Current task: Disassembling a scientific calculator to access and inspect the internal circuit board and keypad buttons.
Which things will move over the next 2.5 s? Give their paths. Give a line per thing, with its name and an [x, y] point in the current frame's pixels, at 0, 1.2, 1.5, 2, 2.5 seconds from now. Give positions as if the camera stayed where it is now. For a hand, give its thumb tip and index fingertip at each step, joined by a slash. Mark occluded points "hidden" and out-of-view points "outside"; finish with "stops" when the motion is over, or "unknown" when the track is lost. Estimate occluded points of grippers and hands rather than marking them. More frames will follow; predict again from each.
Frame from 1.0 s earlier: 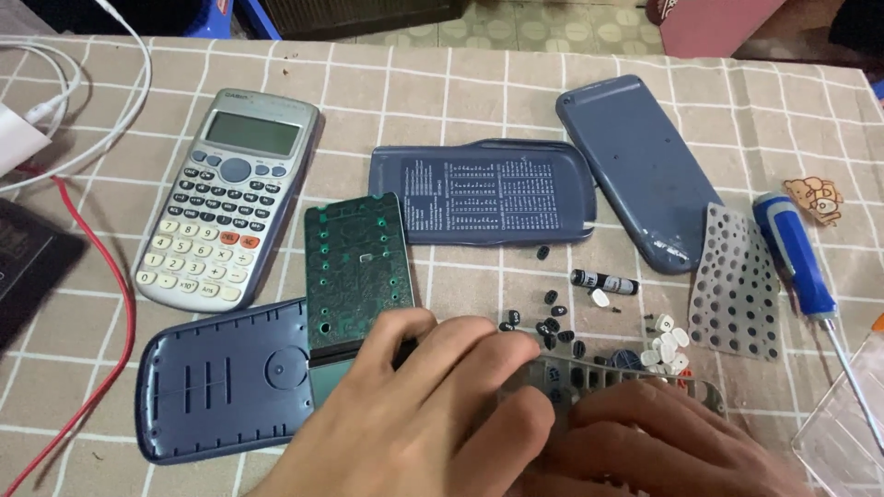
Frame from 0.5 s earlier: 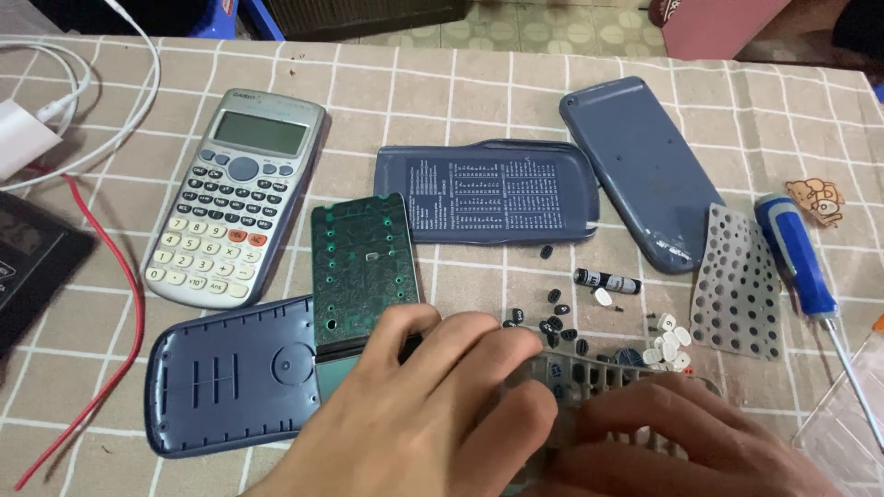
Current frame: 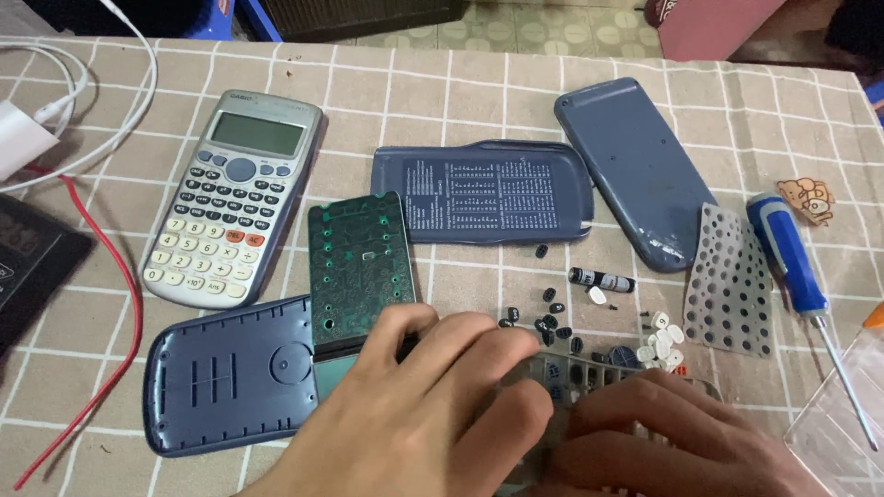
gray calculator front casing with key holes: [586, 420] [587, 423] [586, 426] [603, 435] [618, 454]
left hand: [551, 448]/[522, 401] [548, 437]/[529, 381] [551, 452]/[523, 402] [547, 422]/[537, 378] [553, 433]/[534, 418]
right hand: outside/[538, 475] outside/[531, 388] [547, 489]/[539, 348] [604, 431]/[589, 331] [613, 382]/[585, 321]

